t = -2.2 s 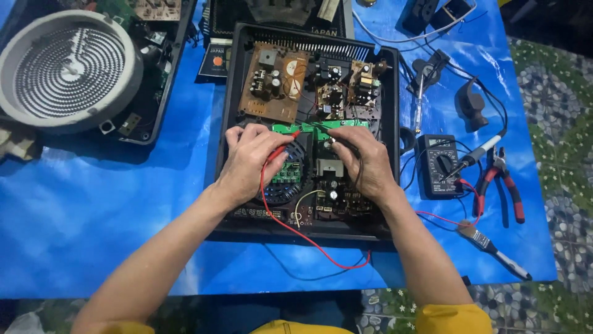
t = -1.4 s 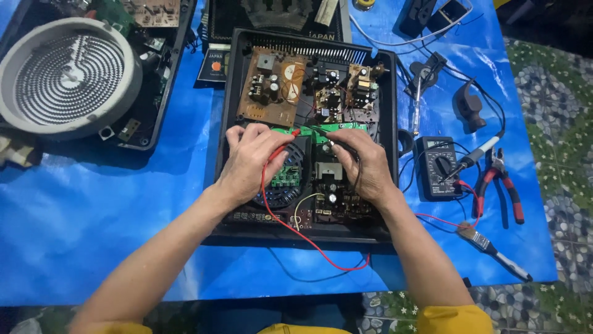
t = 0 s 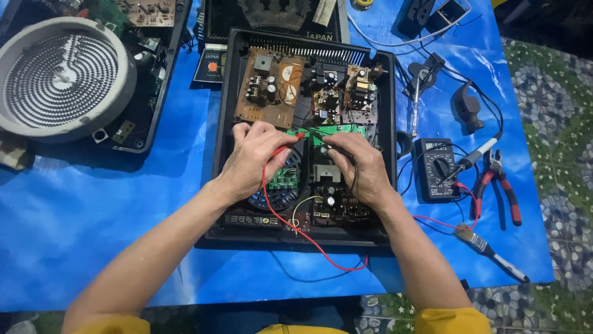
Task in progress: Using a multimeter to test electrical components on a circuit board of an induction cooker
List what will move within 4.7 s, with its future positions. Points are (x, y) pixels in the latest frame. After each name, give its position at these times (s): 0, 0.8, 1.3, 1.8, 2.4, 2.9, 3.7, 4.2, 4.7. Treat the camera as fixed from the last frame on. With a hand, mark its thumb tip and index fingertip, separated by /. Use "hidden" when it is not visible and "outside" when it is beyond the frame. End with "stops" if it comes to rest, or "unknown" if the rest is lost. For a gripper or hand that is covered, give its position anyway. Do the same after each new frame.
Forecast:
right hand: (330, 149)/(323, 137) (329, 150)/(323, 139) (329, 150)/(321, 140) (333, 146)/(326, 135) (334, 146)/(328, 135) (333, 147)/(328, 135) (338, 142)/(331, 135) stops

